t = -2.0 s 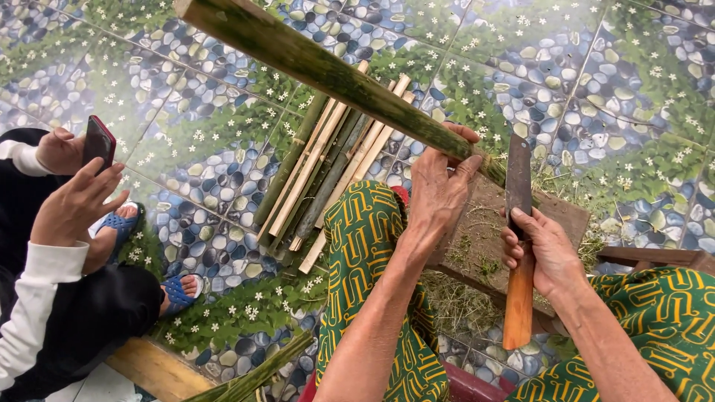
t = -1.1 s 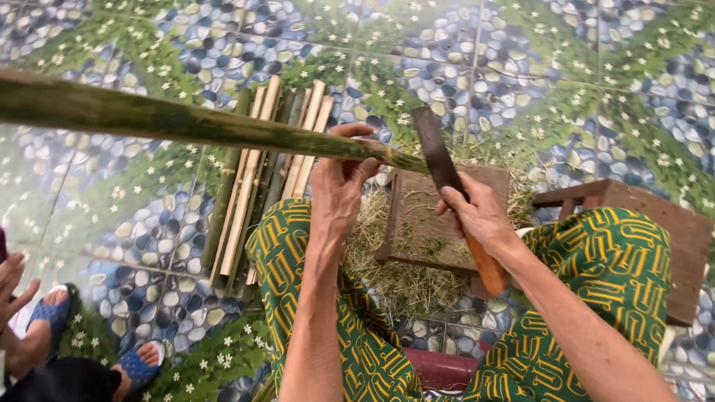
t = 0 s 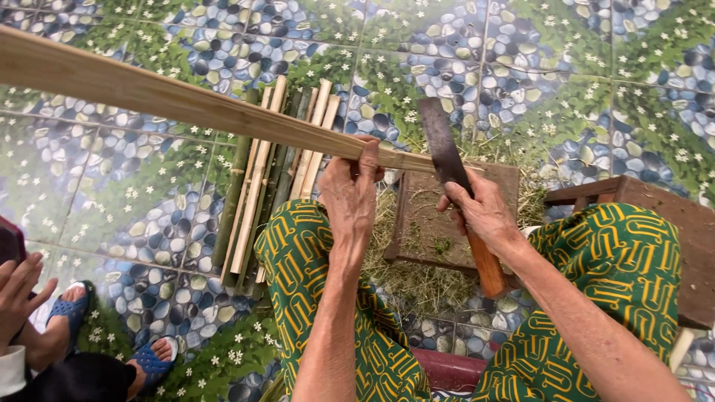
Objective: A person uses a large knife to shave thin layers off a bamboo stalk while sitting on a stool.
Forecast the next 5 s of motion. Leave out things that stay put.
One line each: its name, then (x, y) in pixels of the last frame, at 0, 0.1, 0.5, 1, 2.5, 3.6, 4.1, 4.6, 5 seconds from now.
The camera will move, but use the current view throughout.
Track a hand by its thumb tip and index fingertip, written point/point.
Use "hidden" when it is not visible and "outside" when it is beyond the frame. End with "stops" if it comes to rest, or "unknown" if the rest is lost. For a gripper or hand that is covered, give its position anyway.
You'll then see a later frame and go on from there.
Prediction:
long split bamboo strip: (318, 138) (322, 140) (315, 137) (314, 139) (330, 150) (330, 148) (325, 147) stops
large knife with orange wooden handle: (460, 198) (460, 197) (458, 198) (459, 200) (452, 227) (438, 229) (430, 229) stops
left hand: (373, 141)/(375, 142) (373, 143)/(374, 142) (372, 143)/(374, 143) (375, 145)/(377, 145) (360, 146)/(355, 146) (364, 147)/(360, 145) stops
right hand: (448, 182)/(440, 177) (448, 183)/(441, 179) (446, 184)/(439, 180) (446, 185)/(441, 186) (449, 195)/(449, 202) (434, 197)/(432, 205) (423, 202)/(419, 212) (426, 198)/(421, 207) (419, 202)/(414, 211)

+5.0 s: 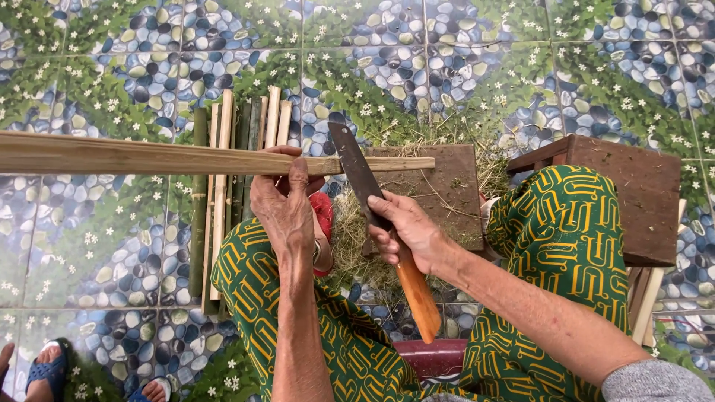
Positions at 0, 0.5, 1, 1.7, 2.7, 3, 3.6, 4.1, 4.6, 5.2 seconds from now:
long split bamboo strip: (255, 163) (254, 161) (249, 162) (239, 163) (242, 159) (248, 157) (294, 163) (269, 174) (416, 146) (470, 128)
large knife with orange wooden handle: (383, 226) (387, 221) (378, 220) (380, 218) (377, 218) (388, 205) (403, 153) (410, 183) (452, 157) (442, 160)
left hand: (297, 156)/(297, 154) (298, 155)/(299, 151) (296, 156)/(299, 153) (294, 157)/(296, 154) (301, 155)/(302, 152) (310, 153)/(308, 148) (355, 162)/(354, 159) (327, 158)/(329, 153) (339, 158)/(353, 157) (385, 173)/(380, 152)
right hand: (369, 199)/(366, 209) (378, 192)/(374, 200) (365, 196)/(363, 206) (367, 193)/(366, 203) (366, 195)/(362, 203) (378, 179)/(374, 185) (373, 162)/(380, 155) (388, 176)/(390, 180) (437, 143)/(422, 130) (415, 155)/(401, 151)

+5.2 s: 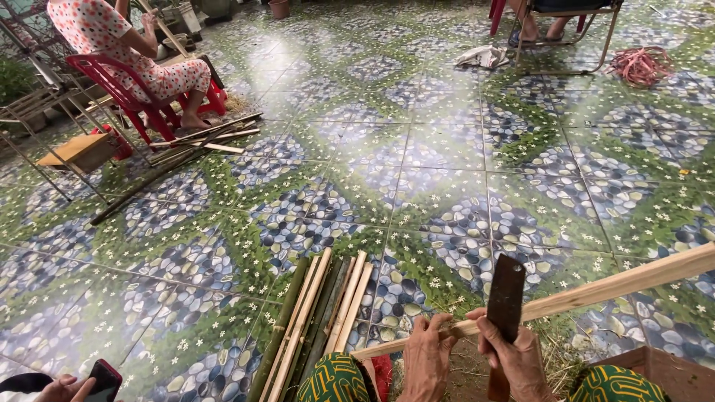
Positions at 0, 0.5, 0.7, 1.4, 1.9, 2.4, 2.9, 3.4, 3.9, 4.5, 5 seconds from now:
long split bamboo strip: (525, 312) (478, 283) (395, 260) (331, 285) (361, 271) (361, 269) (369, 263) (361, 266) (342, 296) (358, 302) (356, 302)
large knife with orange wooden handle: (502, 333) (478, 335) (486, 329) (480, 338) (475, 338) (472, 343) (470, 345) (477, 361) (474, 401) (490, 390) (501, 383)
left hand: (453, 336)/(450, 317) (429, 310)/(421, 314) (403, 297)/(395, 296) (390, 299)/(384, 292) (412, 303)/(405, 296) (405, 300)/(407, 292) (409, 300)/(412, 290) (403, 303)/(407, 283) (387, 304)/(384, 302) (371, 290)/(366, 292) (376, 290)/(370, 294)
right hand: (479, 323)/(468, 319) (461, 342)/(458, 322) (470, 329)/(460, 311) (475, 332)/(472, 319) (470, 335)/(466, 326) (468, 338)/(464, 330) (468, 340)/(464, 331) (466, 342)/(463, 352) (462, 373)/(461, 382) (481, 362)/(481, 366) (500, 358)/(499, 361)

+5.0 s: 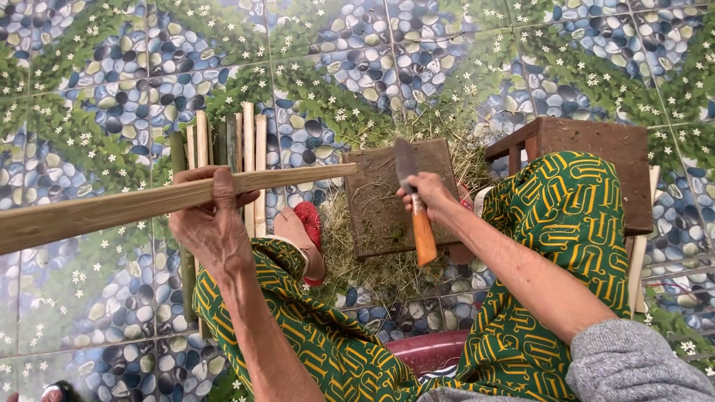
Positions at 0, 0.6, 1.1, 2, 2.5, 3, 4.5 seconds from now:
long split bamboo strip: (201, 192) (215, 191) (215, 193) (208, 195) (204, 195) (197, 197) (212, 188)
large knife with orange wooden handle: (414, 199) (401, 212) (388, 216) (367, 221) (362, 223) (357, 220) (383, 216)
left hand: (223, 166)/(222, 173) (251, 166)/(240, 169) (252, 166)/(239, 174) (255, 164)/(244, 174) (258, 164)/(247, 174) (259, 162)/(250, 173) (244, 173)/(233, 176)
right hand: (411, 177)/(410, 179) (389, 187)/(391, 196) (370, 190)/(378, 199) (348, 200)/(355, 210) (343, 196)/(349, 209) (339, 193)/(345, 206) (370, 191)/(375, 200)

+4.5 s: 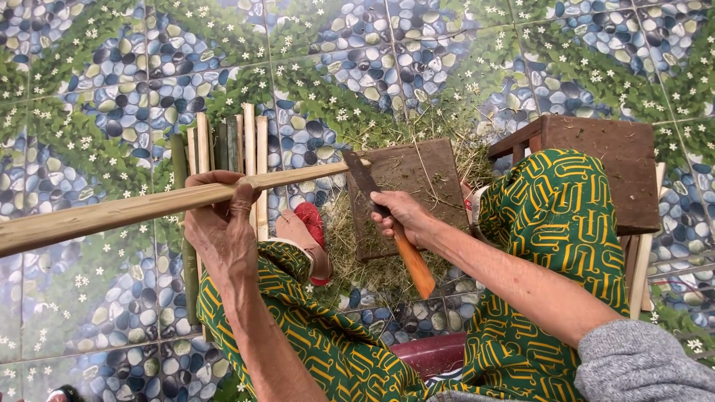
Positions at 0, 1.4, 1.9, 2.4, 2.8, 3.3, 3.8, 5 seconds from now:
large knife with orange wooden handle: (385, 218) (377, 221) (374, 226) (374, 224) (369, 228) (372, 222) (361, 228) (373, 227)
right hand: (372, 193)/(377, 201) (359, 197)/(366, 206) (357, 196)/(364, 206) (360, 196)/(367, 205) (349, 202)/(358, 210) (358, 195)/(363, 204) (343, 204)/(350, 212) (355, 198)/(363, 208)

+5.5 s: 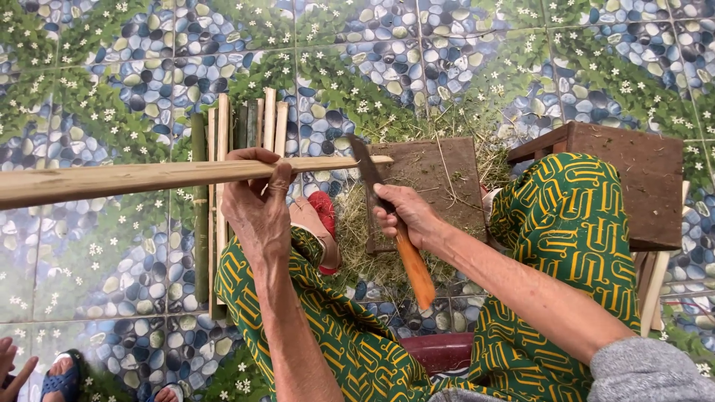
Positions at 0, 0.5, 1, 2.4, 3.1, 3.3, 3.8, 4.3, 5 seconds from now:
long split bamboo strip: (231, 171) (233, 171) (232, 170) (239, 168) (236, 169) (233, 176) (244, 177) (242, 167) (240, 168)
large knife with orange wooden handle: (390, 218) (382, 221) (394, 215) (379, 222) (404, 209) (403, 211) (417, 194) (418, 203) (389, 215)
left hand: (285, 159)/(275, 161) (284, 158)/(273, 161) (286, 158)/(273, 164) (298, 153)/(284, 163) (268, 154)/(254, 147) (271, 162)/(257, 157) (296, 169)/(273, 171) (283, 158)/(279, 159) (283, 157)/(280, 159)
right hand: (374, 186)/(380, 196) (364, 194)/(371, 204) (383, 184)/(388, 192) (358, 196)/(363, 208) (393, 182)/(393, 188) (391, 184)/(396, 191) (410, 168)/(413, 174) (413, 177)/(413, 184) (374, 191)/(377, 202)

